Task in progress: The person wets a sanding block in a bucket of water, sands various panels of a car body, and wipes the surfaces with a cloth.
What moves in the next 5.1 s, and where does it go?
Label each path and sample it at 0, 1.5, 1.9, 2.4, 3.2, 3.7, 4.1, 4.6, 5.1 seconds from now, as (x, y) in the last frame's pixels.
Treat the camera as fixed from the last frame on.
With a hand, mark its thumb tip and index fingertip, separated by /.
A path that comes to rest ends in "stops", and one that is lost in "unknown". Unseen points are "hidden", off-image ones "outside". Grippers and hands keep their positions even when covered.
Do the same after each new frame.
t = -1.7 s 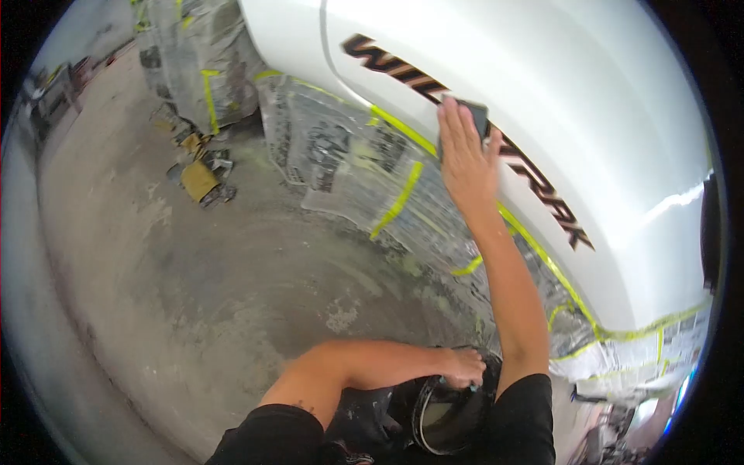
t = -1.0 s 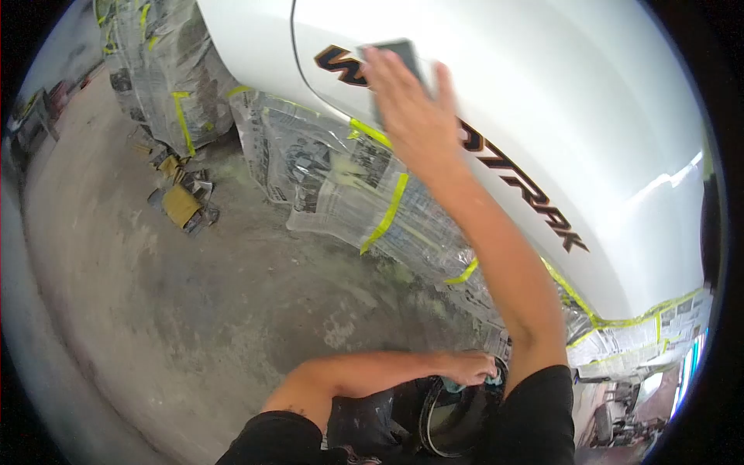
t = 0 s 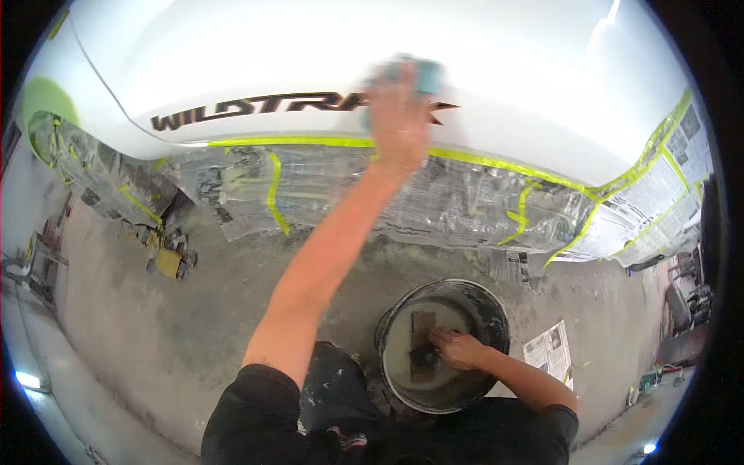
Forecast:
dark sandpaper-wrapped sanding block: (428, 352) (360, 107) (187, 116) (239, 112) (507, 136) (615, 173) (479, 121) (329, 107) (160, 125)
teal cloth: (407, 84) (460, 292) hidden hidden (459, 301) stops
left hand: (424, 106)/(423, 81) (449, 309)/(459, 297) (447, 317)/(453, 313) (441, 317)/(447, 312) (439, 312)/(457, 305) (441, 313)/(458, 303) (440, 314)/(453, 305) (445, 314)/(453, 304) (452, 312)/(458, 305)
right hand: (439, 354)/(432, 338) (362, 127)/(327, 105) (204, 132)/(171, 125) (257, 126)/(222, 122) (492, 145)/(523, 125) (604, 165)/(619, 164) (465, 139)/(483, 109) (330, 128)/(297, 104) (185, 136)/(155, 132)

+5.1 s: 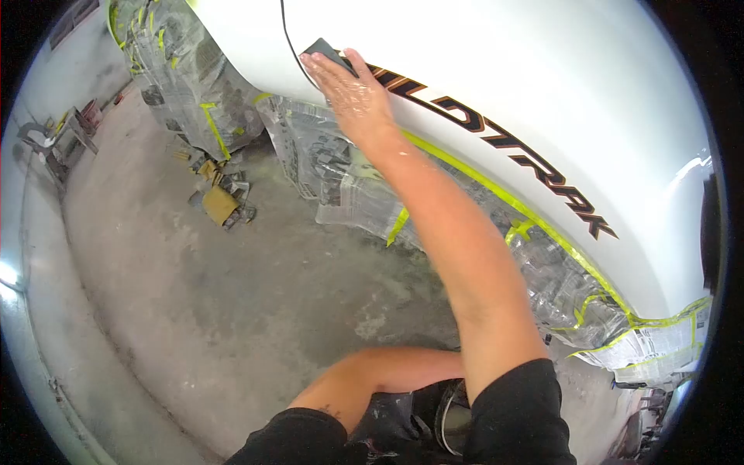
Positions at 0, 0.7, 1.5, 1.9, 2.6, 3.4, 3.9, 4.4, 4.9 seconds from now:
dark sandpaper-wrapped sanding block: (329, 63) (482, 137) (607, 327) (509, 394) hidden hidden hidden hidden hidden
teal cloth: (514, 368) (513, 370) (523, 370) (470, 396) (518, 377) (325, 74) (607, 241) (324, 64) (329, 94)
left hand: (508, 378)/(513, 373) (502, 378)/(505, 374) (510, 380)/(516, 375) (475, 398)/(475, 395) (529, 371)/(532, 363) (344, 70)/(307, 61) (592, 261)/(604, 255) (341, 66)/(305, 48) (359, 104)/(324, 57)
right hand: (356, 95)/(317, 67) (478, 161)/(464, 128) (589, 339)/(606, 316) (517, 402)/(511, 390) (487, 389)/(485, 384) (466, 380)/(470, 365) (446, 382)/(448, 376) (445, 379)/(448, 372) (447, 377)/(452, 368)

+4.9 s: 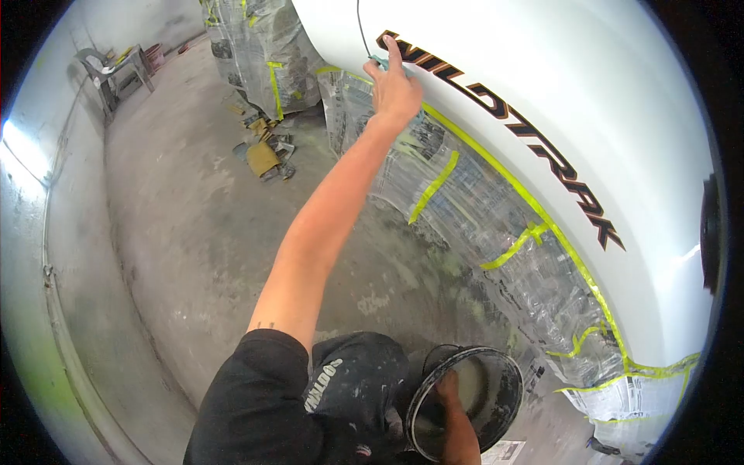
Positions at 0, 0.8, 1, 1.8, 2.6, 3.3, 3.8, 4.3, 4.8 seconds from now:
dark sandpaper-wrapped sanding block: hidden hidden hidden (540, 366) (609, 266) (599, 259) (608, 271) (606, 273) (448, 75)
teal cloth: (385, 67) (573, 229) (595, 264) (525, 343) (524, 337) (523, 339) (526, 340) (522, 339) (520, 337)
left hand: (408, 82)/(386, 37) (577, 254)/(594, 209) (593, 290)/(617, 250) (506, 355)/(532, 349) (504, 353)/(530, 344) (507, 355)/(529, 345) (507, 356)/(532, 348) (504, 358)/(526, 348) (506, 362)/(522, 351)
right hand: (433, 376)/(440, 369) (436, 365)/(438, 363) (435, 358)/(437, 356) (548, 375)/(548, 359) (579, 260)/(606, 245) (578, 265)/(604, 244) (584, 274)/(603, 245) (589, 281)/(605, 254) (455, 100)/(431, 63)

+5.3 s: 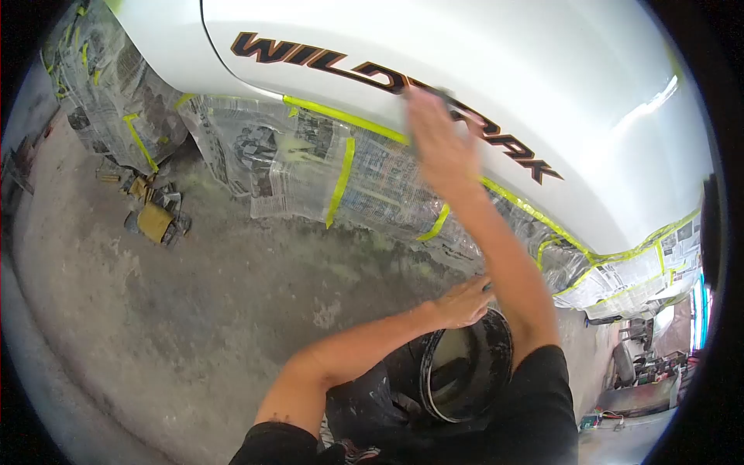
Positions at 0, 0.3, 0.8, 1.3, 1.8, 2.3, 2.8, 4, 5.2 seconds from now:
dark sandpaper-wrapped sanding block: (429, 114) (583, 232) (609, 240) (624, 256) (584, 285) (572, 301) (567, 307) (565, 306) (585, 309)
teal cloth: (486, 289) (473, 258) (605, 171) (608, 222) (632, 230) (621, 252) (626, 256) (608, 272) (518, 351)
left hand: (483, 309)/(500, 288) (476, 256)/(492, 227) (594, 177)/(618, 169) (601, 229)/(609, 231) (624, 236)/(629, 233) (613, 255)/(617, 258) (611, 262)/(613, 265) (611, 268)/(613, 263) (519, 357)/(515, 335)
right hand: (440, 139)/(414, 102) (567, 244)/(582, 223) (599, 226)/(615, 236) (621, 249)/(626, 254) (587, 292)/(580, 280) (577, 310)/(566, 297) (572, 316)/(562, 305) (569, 313)/(560, 302) (590, 310)/(582, 303)

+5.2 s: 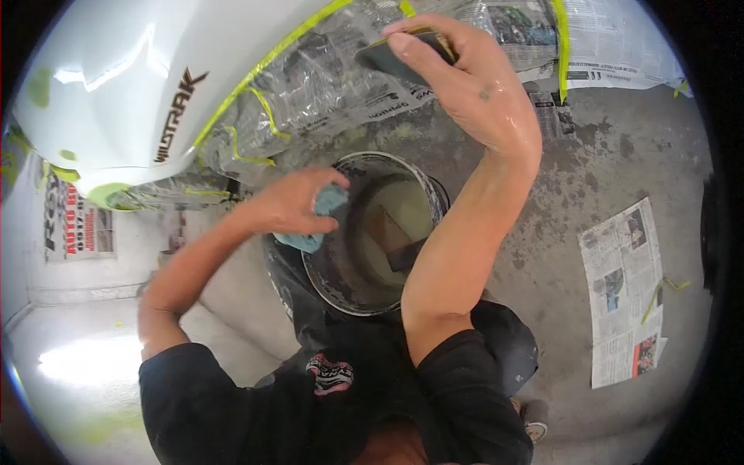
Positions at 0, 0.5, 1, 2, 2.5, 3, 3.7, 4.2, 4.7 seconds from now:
teal cloth: (314, 215) hidden hidden (292, 192) (363, 215) (377, 200) (329, 184) (301, 168) (187, 129)
left hand: (336, 222)/(342, 187) (416, 219)/(417, 206) (387, 222)/(386, 209) (319, 217)/(330, 201) (367, 231)/(373, 223) (369, 199)/(378, 166) (330, 186)/(320, 150) (296, 206)/(290, 150) (247, 169)/(250, 141)
right hand: (400, 47)/(400, 50) (362, 247)/(372, 224) (371, 228)/(387, 205) (316, 232)/(261, 209) (368, 216)/(365, 203) (367, 212)/(374, 210) (320, 204)/(332, 197) (304, 146)/(308, 132) (133, 84)/(135, 75)

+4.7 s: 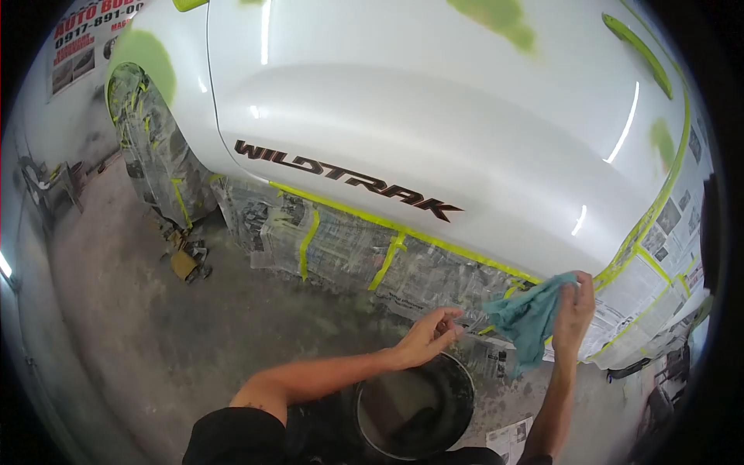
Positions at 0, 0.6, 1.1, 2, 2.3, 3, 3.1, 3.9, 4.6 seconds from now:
teal cloth: (531, 316) (427, 315) (398, 42) (611, 247) (574, 269) (506, 262) (469, 247) (321, 202) (234, 178)
left hand: (458, 334)/(459, 315) (401, 275)/(443, 279) (435, 45)/(402, 11) (611, 268)/(618, 252) (564, 285)/(569, 278) (490, 257)/(507, 264) (453, 246)/(472, 252) (295, 208)/(312, 205) (219, 190)/(233, 178)
right hand: (568, 290)/(567, 283) (425, 392)/(424, 347) (450, 384)/(462, 360) (449, 388)/(460, 361) (451, 385)/(463, 360) (450, 389)/(461, 360) (449, 389)/(461, 359) (441, 383)/(455, 352) (437, 379)/(450, 351)

